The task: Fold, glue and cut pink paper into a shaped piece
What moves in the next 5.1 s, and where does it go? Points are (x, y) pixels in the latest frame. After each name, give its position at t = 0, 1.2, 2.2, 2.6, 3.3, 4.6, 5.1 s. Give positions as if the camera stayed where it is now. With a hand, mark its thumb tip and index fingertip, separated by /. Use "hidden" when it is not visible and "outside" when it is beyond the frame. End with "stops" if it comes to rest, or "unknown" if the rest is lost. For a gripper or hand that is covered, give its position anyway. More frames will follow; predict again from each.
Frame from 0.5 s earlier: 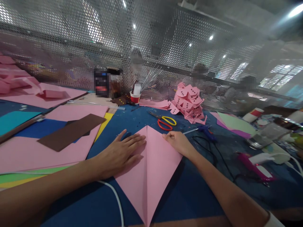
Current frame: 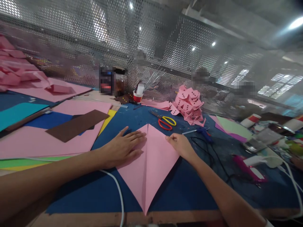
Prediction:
pink paper sheet with diagonal crease: (147, 158) (147, 158) (146, 155) (146, 155) (146, 155) (145, 151) (145, 148)

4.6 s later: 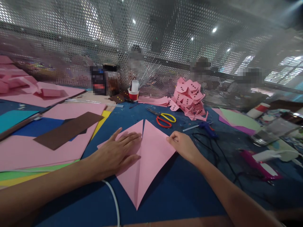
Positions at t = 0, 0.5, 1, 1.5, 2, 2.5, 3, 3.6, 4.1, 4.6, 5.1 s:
pink paper sheet with diagonal crease: (142, 153) (142, 149) (142, 149) (142, 146) (142, 146) (142, 147) (142, 143) stops
right hand: (168, 137)/(171, 143) (168, 136)/(169, 139) (168, 139)/(170, 142) (167, 135)/(168, 137) (168, 138)/(168, 137) (169, 139)/(168, 139) (166, 133)/(168, 131) (162, 139)/(165, 147) (163, 141)/(167, 150) (164, 137)/(166, 145) (162, 142)/(166, 151)

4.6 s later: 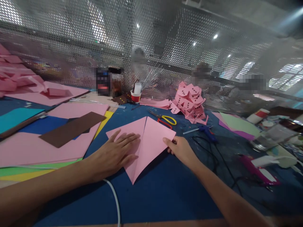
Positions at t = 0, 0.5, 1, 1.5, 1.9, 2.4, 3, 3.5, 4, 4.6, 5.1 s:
right hand: (164, 139)/(166, 147) (162, 143)/(166, 153) (162, 142)/(166, 152) (162, 143)/(166, 153) (162, 145)/(167, 156) (163, 142)/(167, 152) (162, 145)/(166, 156) (162, 142)/(167, 154) (160, 144)/(165, 153) (161, 144)/(165, 155) (158, 144)/(164, 155)

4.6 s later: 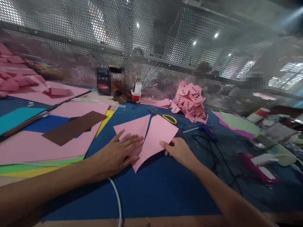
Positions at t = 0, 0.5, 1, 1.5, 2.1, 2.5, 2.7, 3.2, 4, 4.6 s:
pink paper sheet with diagonal crease: (147, 141) (147, 140) (147, 141) (147, 140) (149, 139) (149, 140) (149, 140) (150, 137) stops
left hand: (139, 157)/(147, 141) (135, 155)/(146, 145) (135, 155)/(145, 145) (135, 155)/(146, 145) (135, 155)/(145, 149) (136, 156)/(145, 149) (136, 155)/(146, 148) (137, 155)/(147, 148) (138, 156)/(145, 150) (139, 159)/(146, 153)

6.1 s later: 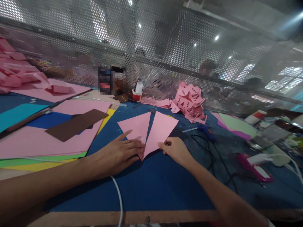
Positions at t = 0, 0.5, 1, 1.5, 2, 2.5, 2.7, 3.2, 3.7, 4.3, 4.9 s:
pink paper sheet with diagonal crease: (151, 137) (152, 137) (152, 136) (152, 137) (153, 137) (154, 136) (154, 137) (154, 137) (155, 135) (156, 136) (158, 136)
left hand: (138, 156)/(147, 152) (138, 156)/(147, 152) (139, 158)/(148, 153) (139, 157)/(147, 153) (139, 159)/(147, 155) (139, 160)/(146, 158) (139, 160)/(146, 158) (139, 160)/(146, 157) stops

